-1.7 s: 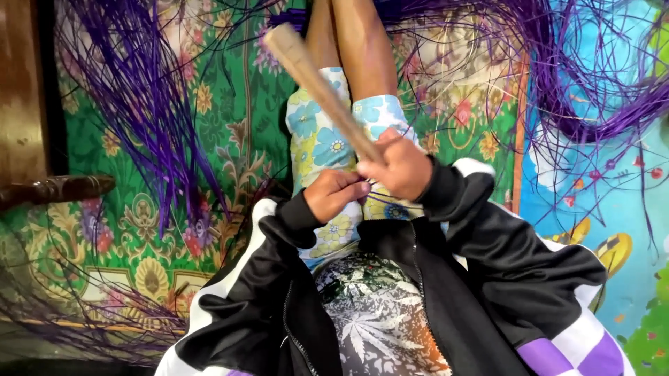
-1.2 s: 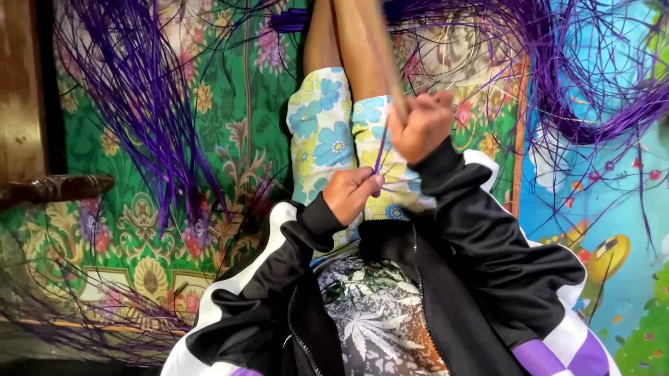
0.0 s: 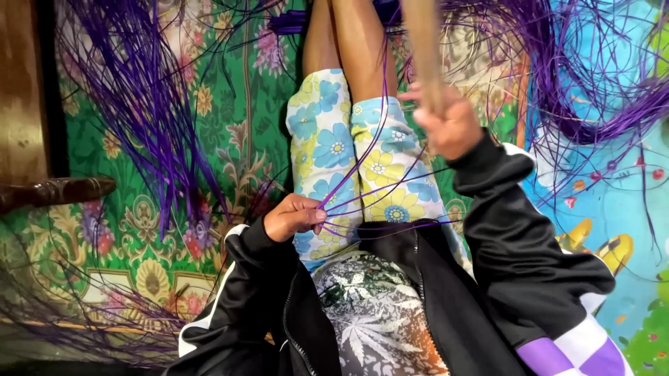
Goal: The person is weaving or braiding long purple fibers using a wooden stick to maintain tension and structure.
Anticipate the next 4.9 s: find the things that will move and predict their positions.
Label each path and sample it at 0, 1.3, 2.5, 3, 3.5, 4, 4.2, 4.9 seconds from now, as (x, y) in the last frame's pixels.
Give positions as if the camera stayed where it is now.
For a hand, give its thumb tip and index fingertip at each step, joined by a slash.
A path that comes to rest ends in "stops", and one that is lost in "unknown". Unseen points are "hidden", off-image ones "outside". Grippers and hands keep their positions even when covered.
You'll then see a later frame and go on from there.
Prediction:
flat wooden stick: (424, 47) (442, 38) (384, 61) (319, 76) (299, 110) (328, 56) (419, 25) (645, 14)
small bunch of purple fiber strands: (366, 178) (389, 166) (379, 169) (373, 166) (359, 174) (374, 164) (393, 155) (334, 98)
left hand: (323, 215)/(318, 232) (359, 200)/(352, 217) (355, 179)/(348, 186) (365, 171)/(353, 179) (361, 171)/(352, 177) (371, 164)/(364, 178) (372, 189)/(365, 204) (291, 140)/(296, 155)
right hand: (410, 111)/(418, 110) (432, 79)/(446, 88) (392, 123)/(397, 123) (355, 134)/(380, 138) (351, 147)/(368, 148) (364, 106)/(371, 103) (417, 66)/(426, 73) (620, 20)/(623, 23)

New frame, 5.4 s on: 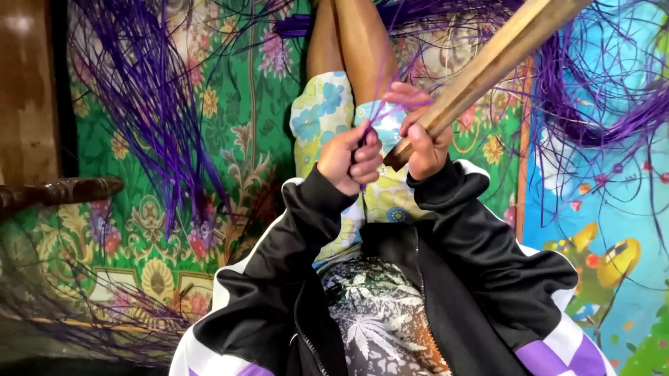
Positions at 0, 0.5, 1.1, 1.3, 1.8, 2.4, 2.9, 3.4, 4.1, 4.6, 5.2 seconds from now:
flat wooden stick: (489, 65) (515, 81) (435, 52) (450, 35) (603, 23) (664, 61) (573, 96) (471, 110) (594, 19) (668, 84) (610, 68)
small bunch of purple fiber strands: (376, 110) (375, 110) (375, 118) (385, 111) (370, 112) (329, 45) (397, 84) (402, 115) (412, 132) (378, 158) (388, 148)
left hand: (364, 117)/(369, 141) (359, 127)/(360, 150) (367, 131)/(365, 150) (371, 143)/(370, 159) (330, 143)/(328, 159) (281, 97)/(282, 112) (389, 99)/(396, 120) (400, 122)/(401, 143) (399, 157)/(398, 177) (336, 181)/(332, 200) (361, 173)/(359, 178)
right hand: (412, 124)/(403, 140) (402, 117)/(394, 133) (378, 109)/(383, 113) (406, 87)/(403, 88) (526, 73)/(520, 86) (609, 97)/(605, 104) (481, 122)/(460, 131) (405, 118)/(404, 117) (525, 53)/(522, 64) (652, 72)/(654, 81) (548, 86)/(530, 74)

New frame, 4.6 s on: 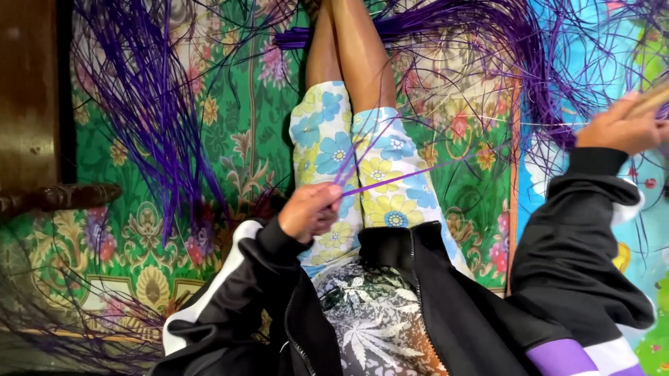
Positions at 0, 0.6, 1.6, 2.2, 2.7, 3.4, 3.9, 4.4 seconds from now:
flat wooden stick: (652, 100) (597, 84) (405, 51) (587, 50) (657, 131) (332, 121) (376, 75) (516, 50)
small bunch of purple fiber strands: (376, 167) (386, 158) (380, 123) (391, 178) (365, 190) (367, 165) (375, 170) (408, 199)
left hand: (335, 189)/(331, 208) (360, 181)/(358, 187) (386, 172)/(372, 183) (349, 228)/(334, 236) (296, 219)/(282, 228) (365, 177)/(354, 179) (369, 175)/(357, 181) (368, 237)/(350, 248)
right hand: (637, 88)/(640, 97) (539, 100)/(522, 89) (385, 110)/(399, 121) (539, 87)/(536, 93) (645, 122)/(650, 127) (365, 152)/(378, 157) (367, 131)/(384, 145) (480, 85)/(472, 92)

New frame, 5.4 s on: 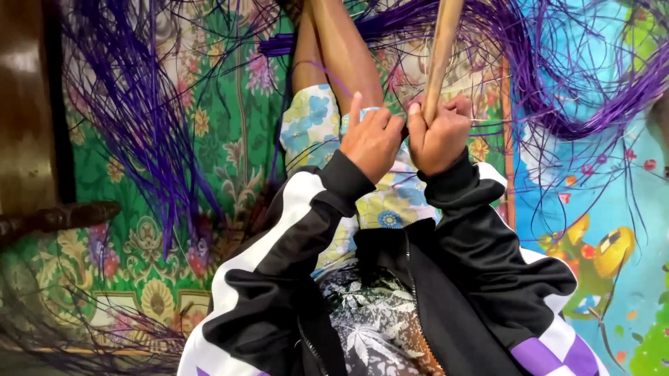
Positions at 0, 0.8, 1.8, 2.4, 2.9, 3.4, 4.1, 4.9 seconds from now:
flat wooden stick: (443, 47) (481, 44) (476, 60) (407, 56) (474, 41) (525, 46) (416, 55) (566, 54)
small bunch of purple fiber strands: (402, 125) (404, 161) (338, 142) (362, 144) (375, 175) (363, 162) (395, 134) (369, 132)
left hand: (399, 126)/(395, 126) (411, 186)/(403, 198) (386, 146)/(382, 147) (385, 155)/(375, 162) (321, 257)/(329, 264) (126, 77)/(91, 73) (394, 142)/(392, 143) (239, 147)/(273, 168)
right hand: (406, 104)/(413, 110) (444, 85)/(446, 97) (430, 126)/(428, 119) (379, 121)/(386, 128) (441, 88)/(445, 94) (486, 89)/(491, 91) (396, 106)/(406, 114) (515, 103)/(516, 109)

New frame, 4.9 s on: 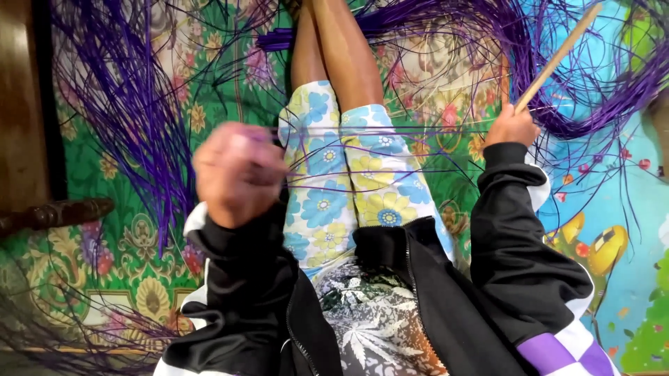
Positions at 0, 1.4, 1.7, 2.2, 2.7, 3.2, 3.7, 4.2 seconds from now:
flat wooden stick: (557, 59) (506, 62) (464, 63) (327, 123) (457, 50) (568, 54) (431, 59) (414, 58)
small bunch of purple fiber strands: (366, 134) (356, 170) (352, 176) (333, 141) (358, 173) (363, 176) (403, 132) (391, 146)
left hand: (239, 146)/(272, 168) (315, 164)/(308, 161) (325, 161)/(318, 159) (350, 153)/(353, 160) (377, 190)/(370, 196) (304, 202)/(305, 203) (402, 144)/(406, 127) (392, 156)/(384, 156)
right hand: (509, 106)/(510, 112) (471, 107)/(441, 115) (419, 121)/(398, 130) (348, 141)/(358, 150) (415, 93)/(421, 99) (521, 91)/(526, 91) (408, 113)/(424, 118) (390, 113)/(404, 134)

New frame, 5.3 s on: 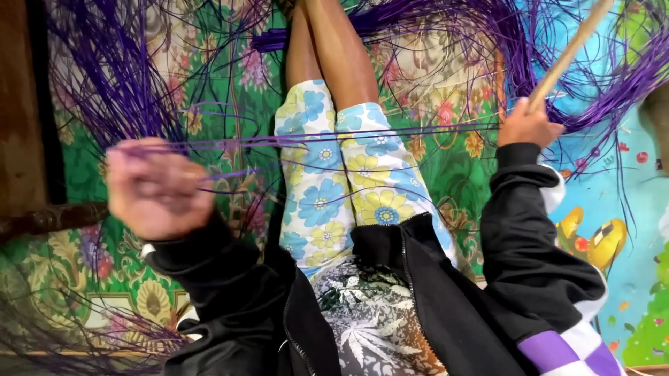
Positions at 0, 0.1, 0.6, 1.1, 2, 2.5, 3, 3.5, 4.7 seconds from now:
flat wooden stick: (571, 52) (589, 54) (489, 59) (393, 57) (496, 44) (506, 33) (448, 42) (416, 51) (567, 53)
small bunch of purple fiber strands: (334, 137) (334, 132) (374, 155) (369, 152) (311, 152) (396, 118) (398, 114) (393, 128) (326, 164)
left hand: (128, 160)/(148, 182) (97, 147)/(115, 163) (371, 154)/(369, 157) (372, 163)/(363, 168) (91, 219)/(83, 243) (176, 32)/(119, 16) (401, 133)/(396, 131) (390, 144)/(388, 137) outside
right hand: (524, 98)/(527, 104) (540, 98)/(543, 104) (436, 123)/(438, 93) (376, 134)/(372, 141) (459, 96)/(458, 104) (468, 79)/(470, 83) (406, 97)/(418, 98) (393, 110)/(405, 112) (512, 98)/(505, 106)

